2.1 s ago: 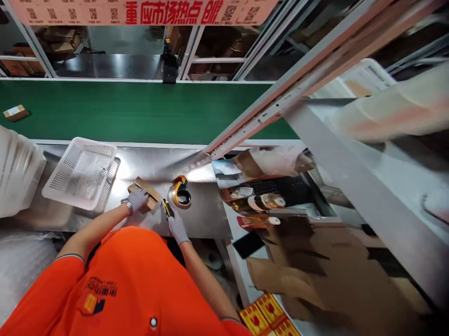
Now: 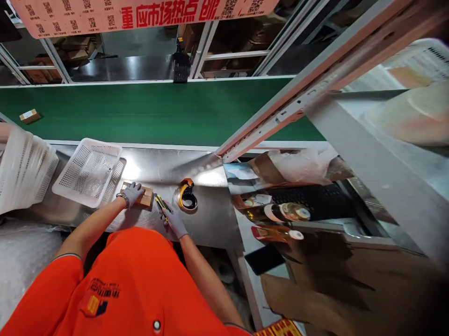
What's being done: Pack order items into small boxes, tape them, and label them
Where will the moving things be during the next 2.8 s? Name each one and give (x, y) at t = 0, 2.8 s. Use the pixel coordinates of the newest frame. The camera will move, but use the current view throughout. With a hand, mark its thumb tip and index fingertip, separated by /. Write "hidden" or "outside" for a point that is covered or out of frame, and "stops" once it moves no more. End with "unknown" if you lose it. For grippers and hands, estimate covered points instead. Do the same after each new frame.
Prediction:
yellow and black utility knife: (161, 207) (153, 197)
right hand: (161, 207)/(162, 200) (144, 199)/(152, 193)

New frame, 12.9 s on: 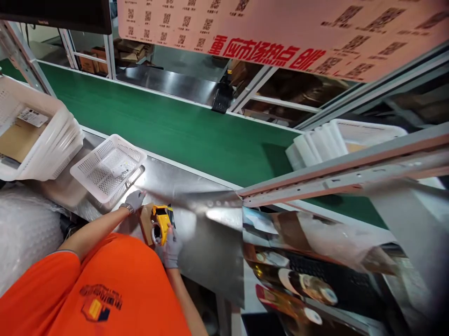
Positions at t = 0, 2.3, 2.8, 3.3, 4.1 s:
small brown cardboard box: (147, 224) (165, 234) (139, 220) (139, 218) (146, 222)
yellow tape dispenser: hidden (186, 262) (156, 222) (154, 228) (165, 236)
left hand: (151, 199)/(146, 200) (158, 251)/(186, 235) (141, 222)/(151, 210) (127, 219)/(140, 202) (132, 224)/(146, 206)

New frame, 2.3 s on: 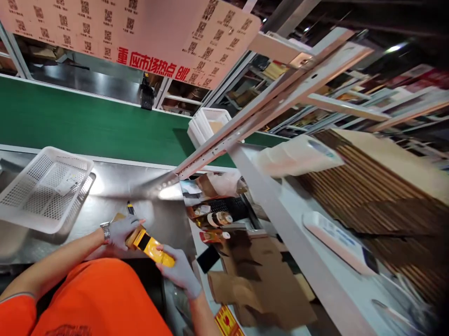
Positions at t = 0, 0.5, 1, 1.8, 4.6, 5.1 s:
small brown cardboard box: (130, 233) (102, 233) (104, 230) (111, 230) (105, 212) (105, 212)
yellow tape dispenser: (153, 248) (121, 226) (121, 232) (132, 235) (164, 213) (164, 213)
white shipping label: (69, 182) (69, 182) (69, 182) (69, 182) (103, 196) (113, 203)
left hand: (129, 252)/(147, 225) (105, 234)/(112, 217) (90, 238)/(100, 213) (98, 239)/(107, 214) (94, 204)/(94, 205) (112, 215)/(111, 218)
right hand: (155, 264)/(153, 249) (124, 237)/(123, 226) (122, 239)/(119, 230) (133, 241)/(129, 233) unknown

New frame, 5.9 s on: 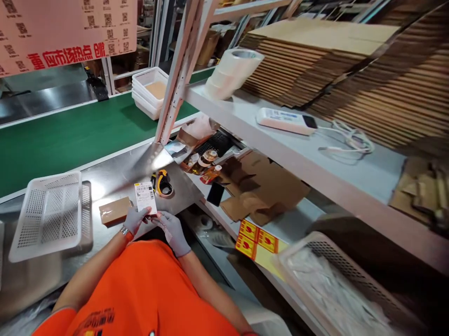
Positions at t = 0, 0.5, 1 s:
white shipping label: (146, 198) (169, 202) (184, 210)
left hand: (151, 207)/(150, 209) (176, 210)/(171, 212) (193, 220)/(187, 221)
right hand: (157, 212)/(153, 214) (185, 216)/(177, 217) (204, 228)/(193, 226)

